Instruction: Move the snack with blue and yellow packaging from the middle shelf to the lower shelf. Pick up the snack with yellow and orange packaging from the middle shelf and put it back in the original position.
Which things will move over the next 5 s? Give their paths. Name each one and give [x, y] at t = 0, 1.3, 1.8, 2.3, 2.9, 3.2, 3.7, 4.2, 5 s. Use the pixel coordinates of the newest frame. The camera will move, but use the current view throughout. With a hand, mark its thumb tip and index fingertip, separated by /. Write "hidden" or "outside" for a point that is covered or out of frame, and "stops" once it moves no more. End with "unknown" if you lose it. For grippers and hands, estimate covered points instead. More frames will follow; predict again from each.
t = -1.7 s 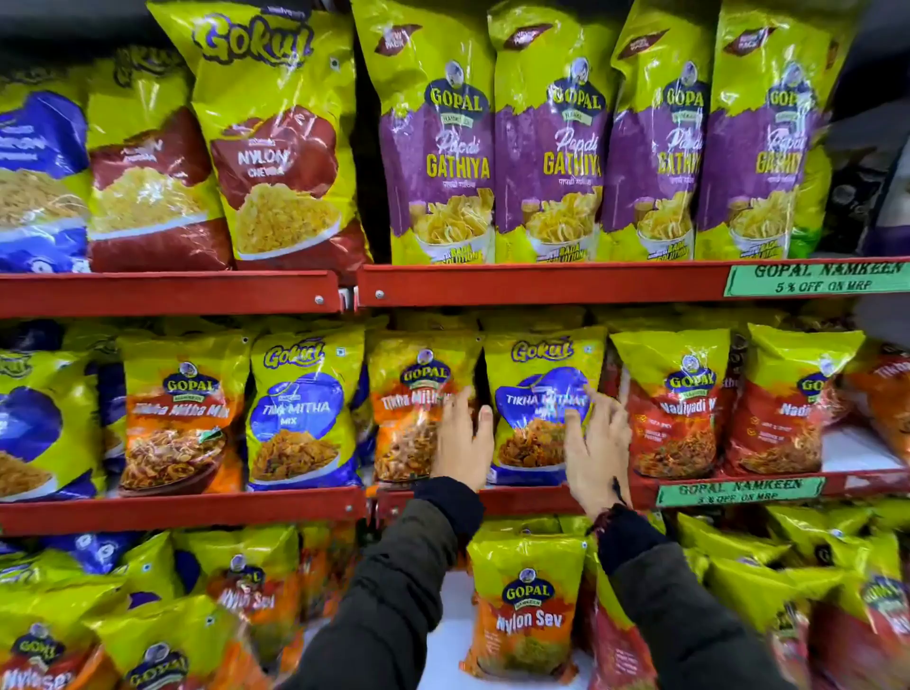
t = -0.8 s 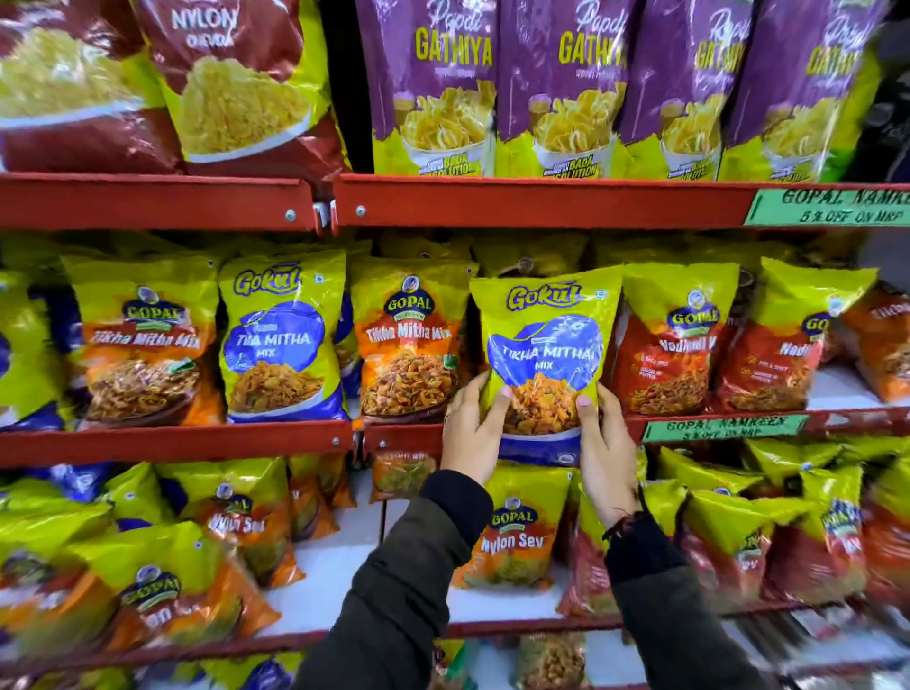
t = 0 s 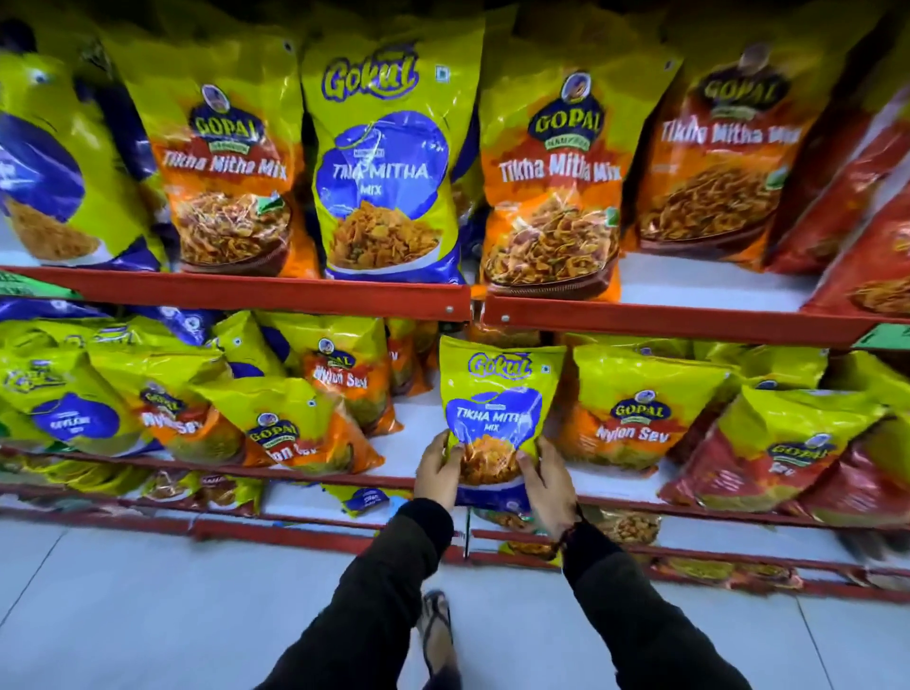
yellow and orange Gopal Tikha Mitha Mix packet: [227, 164] [227, 164] [236, 165] [158, 155] [430, 298] [541, 346] [738, 254] [764, 194] [753, 185]
left hand: [463, 449]/[458, 435] [259, 221]/[237, 168] [152, 140]/[179, 169] [52, 102]/[56, 142] [280, 198]/[287, 288] [399, 243]/[410, 312] [640, 148]/[619, 222] [707, 106]/[697, 138] [661, 229]/[657, 202]
right hand: [521, 454]/[528, 440] [327, 232]/[359, 165] [256, 145]/[293, 166] [181, 96]/[222, 128] [553, 214]/[541, 236] [691, 272]/[670, 304] outside/[890, 212] [907, 123]/[876, 153] [774, 260]/[815, 236]

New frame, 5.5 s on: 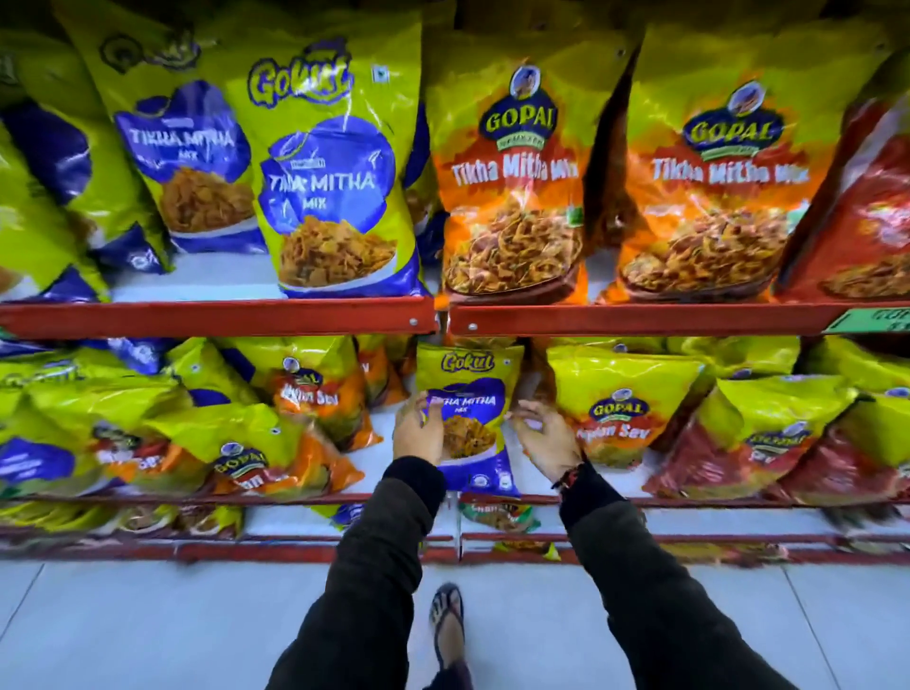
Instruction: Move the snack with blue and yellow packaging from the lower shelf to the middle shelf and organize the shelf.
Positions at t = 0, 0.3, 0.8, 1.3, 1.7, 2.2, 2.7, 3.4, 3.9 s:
blue and yellow Gokul Tikha Mitha Mix packet: [468, 415] [473, 432] [480, 432] [406, 362] [203, 187] [220, 184] [227, 192] [173, 184] [145, 183]
left hand: [438, 401]/[438, 399] [429, 392]/[434, 400] [418, 418]/[429, 416] [273, 400]/[301, 395] outside [9, 153]/[63, 155] [43, 130]/[40, 144] [41, 110]/[34, 60] [357, 142]/[347, 83]
right hand: [512, 422]/[512, 417] [493, 406]/[500, 414] [499, 431]/[502, 423] [425, 406]/[427, 394] [146, 175]/[180, 161] [179, 148]/[196, 175] [226, 139]/[241, 150] [136, 109]/[162, 50] [435, 129]/[459, 64]

